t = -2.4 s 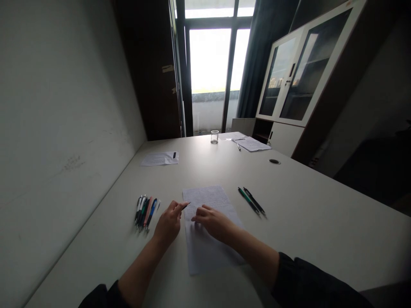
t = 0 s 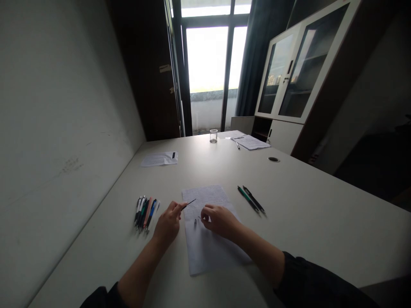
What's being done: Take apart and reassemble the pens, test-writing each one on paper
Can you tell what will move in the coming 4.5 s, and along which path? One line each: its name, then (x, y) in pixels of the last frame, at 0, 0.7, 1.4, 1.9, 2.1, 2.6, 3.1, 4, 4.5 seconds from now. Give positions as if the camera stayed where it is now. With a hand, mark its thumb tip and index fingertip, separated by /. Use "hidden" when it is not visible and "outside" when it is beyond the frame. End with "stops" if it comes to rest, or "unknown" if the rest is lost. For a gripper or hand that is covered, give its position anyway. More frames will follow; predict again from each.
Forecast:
yellow pen barrel: (176, 211) (178, 212) (180, 212) (179, 212) (179, 213) (179, 214) (181, 213) (191, 216) (193, 213)
black pen grip sleeve: (183, 206) (185, 208) (188, 209) (187, 208) (187, 208) (186, 209) (189, 210) (202, 215) (205, 218)
thin ink refill: (191, 201) (193, 203) (199, 204) (209, 199) (211, 204) (204, 216) (201, 223) stops
left hand: (175, 216)/(187, 204) (176, 217)/(189, 205) (181, 215)/(192, 208) (177, 216)/(190, 207) (177, 217)/(191, 207) (180, 214)/(190, 206) (185, 215)/(193, 209) (191, 218)/(195, 212) (192, 217)/(192, 206)
right hand: (206, 221)/(204, 221) (203, 217)/(203, 218) (207, 202)/(207, 205) (217, 196)/(217, 199) (215, 201)/(215, 203) (214, 228)/(210, 230) (212, 226)/(206, 230) (210, 217)/(207, 216) (209, 222)/(203, 219)

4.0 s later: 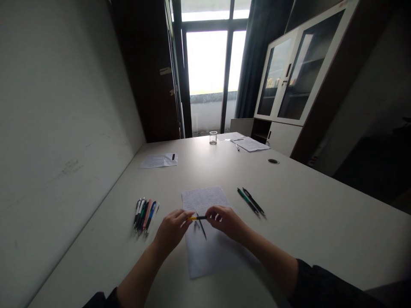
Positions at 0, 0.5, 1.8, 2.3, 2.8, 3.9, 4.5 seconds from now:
small clear pen collar: hidden hidden hidden hidden (209, 216) (206, 223) (206, 227)
left hand: (191, 221)/(195, 215) (192, 219)/(192, 209) (188, 215)/(186, 209) stops

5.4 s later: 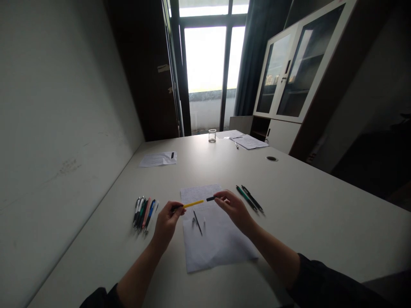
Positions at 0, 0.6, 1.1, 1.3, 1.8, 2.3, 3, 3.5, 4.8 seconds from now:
yellow pen barrel: (188, 205) (186, 205) (187, 205) (187, 206) (192, 209) (197, 209) (217, 211) (216, 217) (217, 218)
black pen grip sleeve: (211, 198) (212, 216) stops
left hand: (182, 208)/(182, 206) (181, 208)/(180, 206) (182, 208)/(181, 206) (182, 208)/(182, 206) (186, 211)/(188, 209) (187, 212)/(188, 209) (185, 220)/(188, 209) (186, 220)/(188, 212) (186, 221)/(189, 213)
right hand: (217, 199)/(215, 198) (217, 216)/(214, 215) (214, 218)/(210, 216) (213, 218)/(210, 216) (209, 215)/(206, 207) (212, 209)/(210, 207) (228, 223)/(222, 223) (231, 233)/(218, 230) (230, 222)/(223, 222)

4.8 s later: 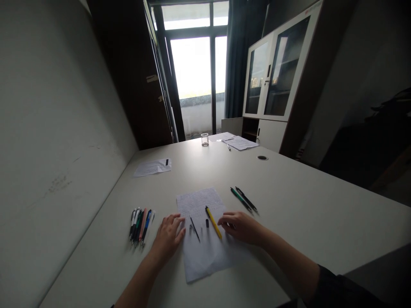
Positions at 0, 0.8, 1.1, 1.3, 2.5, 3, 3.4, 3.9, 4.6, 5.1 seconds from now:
yellow pen barrel: (213, 222) (213, 222) (213, 222) (213, 222) (222, 234) (224, 216) (230, 220) (207, 220) (191, 223) (188, 225)
left hand: (183, 229)/(186, 221) (183, 229)/(186, 220) (183, 229)/(186, 221) (183, 229)/(186, 220) (183, 230)/(186, 221) (183, 229)/(186, 221) (179, 219)/(182, 218) (196, 228)/(197, 219) (189, 227)/(194, 224) (189, 227)/(194, 222)
right hand: (225, 225)/(218, 227) (224, 225)/(217, 226) (223, 226)/(216, 225) (223, 229)/(214, 227) (222, 234)/(220, 236) (222, 218)/(221, 219) (228, 212)/(228, 212) (217, 218)/(216, 215) (208, 227)/(205, 220) (211, 218)/(211, 217)

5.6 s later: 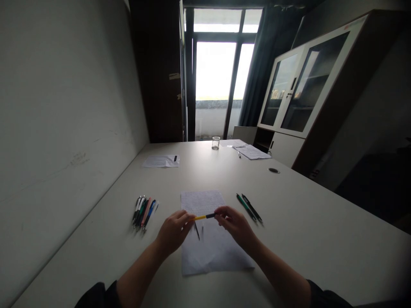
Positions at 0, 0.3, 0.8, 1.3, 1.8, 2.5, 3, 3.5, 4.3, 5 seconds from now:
yellow pen barrel: (194, 219) (194, 220) (194, 220) (193, 219) (191, 223) (187, 220) (187, 220) (186, 219) (187, 220) (183, 217)
black pen grip sleeve: (211, 216) (211, 215) (211, 215) (210, 216) (203, 222) (199, 217) (198, 217) (197, 216) (198, 217) (194, 210)
small clear pen collar: (203, 229) (203, 229) (203, 229) (203, 229) (203, 229) (203, 227) (204, 216) (204, 214) (205, 215) hidden
right hand: (217, 217)/(216, 215) (217, 216)/(216, 214) (217, 216)/(216, 214) (216, 218)/(216, 216) (209, 226)/(208, 224) (206, 226)/(204, 222) (205, 218)/(204, 220) (207, 217)/(204, 212) (207, 217)/(207, 215) (202, 231)/(197, 231)

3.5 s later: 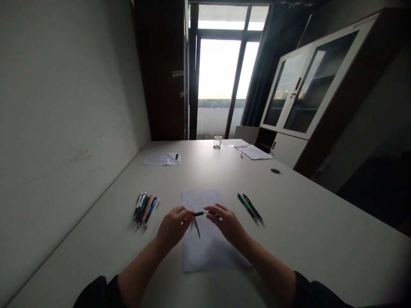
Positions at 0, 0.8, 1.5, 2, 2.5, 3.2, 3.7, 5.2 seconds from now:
black pen grip sleeve: (198, 214) (200, 215) (196, 208) (191, 208) (191, 208) (193, 209) (195, 212) (199, 217)
thin ink refill: (197, 228) (197, 228) (197, 228) (200, 233) (205, 228) (212, 219) (213, 206) (205, 216)
right hand: (208, 215)/(205, 211) (208, 215)/(209, 213) (203, 229)/(198, 228) (204, 234)/(202, 235) (206, 231)/(206, 233) (207, 220)/(207, 221) (226, 201)/(224, 202) (207, 217)/(208, 220)

